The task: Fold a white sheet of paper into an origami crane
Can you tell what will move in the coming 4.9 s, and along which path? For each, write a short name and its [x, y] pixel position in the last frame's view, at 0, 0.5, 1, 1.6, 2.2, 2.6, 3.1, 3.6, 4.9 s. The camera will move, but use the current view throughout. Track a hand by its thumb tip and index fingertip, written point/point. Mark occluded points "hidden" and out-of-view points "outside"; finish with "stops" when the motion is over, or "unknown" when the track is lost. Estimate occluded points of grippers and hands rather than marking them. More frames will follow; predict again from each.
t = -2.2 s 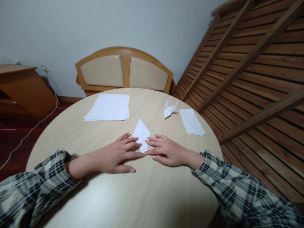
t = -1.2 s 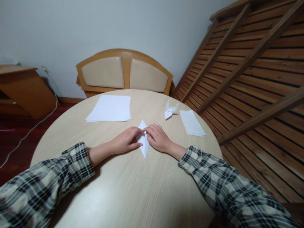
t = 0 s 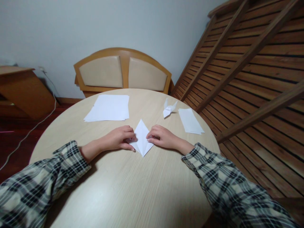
left hand: [135, 151]/[135, 142] [135, 151]/[136, 142] [135, 149]/[137, 142] [138, 137]/[139, 131] [135, 138]/[137, 133] [135, 137]/[134, 136] [134, 136]/[137, 135] [129, 133]/[134, 136] [136, 138]/[135, 134]
right hand: [148, 140]/[147, 140] [148, 140]/[147, 140] [148, 140]/[146, 141] [145, 137]/[144, 130] [146, 136]/[143, 128] [146, 135]/[142, 130] [150, 145]/[144, 137] [147, 139]/[143, 131] [145, 139]/[143, 132]

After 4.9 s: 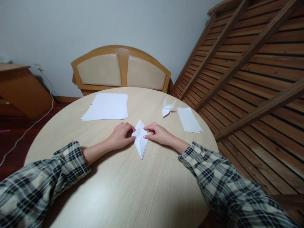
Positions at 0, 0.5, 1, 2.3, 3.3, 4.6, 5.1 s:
left hand: [135, 136]/[134, 133] [137, 136]/[137, 139] [141, 145]/[136, 143] [144, 155]/[140, 138] [144, 152]/[141, 137] [134, 133]/[136, 130] [134, 134]/[138, 134]
right hand: [144, 137]/[142, 130] [143, 136]/[144, 132] [142, 137]/[146, 137] [143, 134]/[143, 128] [147, 132]/[145, 133] [148, 135]/[143, 136] [147, 138]/[142, 137]

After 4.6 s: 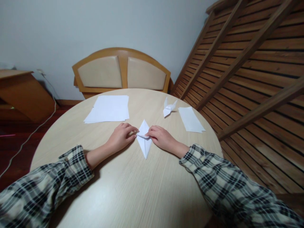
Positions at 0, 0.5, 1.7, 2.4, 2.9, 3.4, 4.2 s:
left hand: [136, 135]/[138, 132] [136, 136]/[140, 136] [130, 135]/[136, 132] [141, 149]/[148, 143] stops
right hand: [150, 136]/[145, 138] [148, 139]/[143, 138] [150, 141]/[145, 139] [155, 140]/[146, 135] [153, 140]/[146, 137] [154, 138]/[147, 138] [156, 138]/[148, 139]

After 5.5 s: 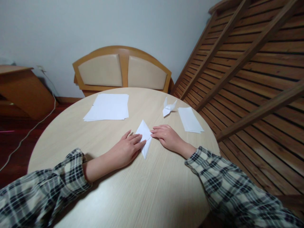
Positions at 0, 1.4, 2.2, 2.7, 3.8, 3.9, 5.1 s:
left hand: [139, 148]/[146, 142] [139, 148]/[145, 143] [139, 148]/[145, 143] [139, 149]/[145, 143] [138, 148]/[143, 143] [138, 148]/[142, 143] [139, 144]/[138, 137]
right hand: [156, 136]/[150, 137] [148, 138]/[142, 139] [150, 139]/[143, 137] [154, 137]/[147, 138] [152, 141]/[146, 142] [151, 142]/[145, 143] [148, 136]/[146, 136]

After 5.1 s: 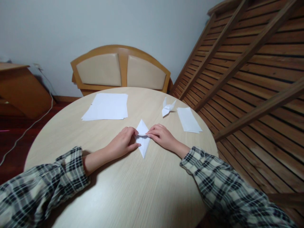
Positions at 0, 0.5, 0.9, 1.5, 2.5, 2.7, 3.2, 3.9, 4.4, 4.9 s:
left hand: [139, 144]/[137, 136] [140, 144]/[143, 134] [141, 144]/[143, 135] [138, 144]/[137, 140] [136, 149]/[142, 139] [136, 149]/[142, 139] [136, 146]/[141, 140] [136, 142]/[138, 141] [136, 141]/[138, 140] [133, 141]/[136, 141]

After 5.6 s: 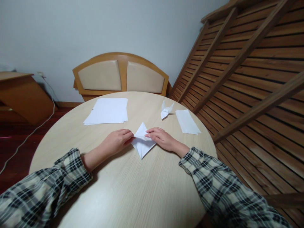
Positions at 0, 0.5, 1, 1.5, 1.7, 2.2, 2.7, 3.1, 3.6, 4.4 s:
left hand: [133, 138]/[131, 140] [133, 136]/[131, 138] [134, 134]/[128, 139] [135, 128]/[131, 135] [136, 128]/[134, 132] [135, 127]/[135, 131] [132, 131]/[131, 135] [128, 136]/[129, 138] [130, 134]/[129, 135] [126, 134]/[129, 132]
right hand: [149, 136]/[144, 137] [149, 138]/[145, 140] [148, 135]/[149, 140] [147, 130]/[143, 132] [147, 131]/[143, 132] [146, 132]/[142, 130] [147, 131]/[144, 132] stops

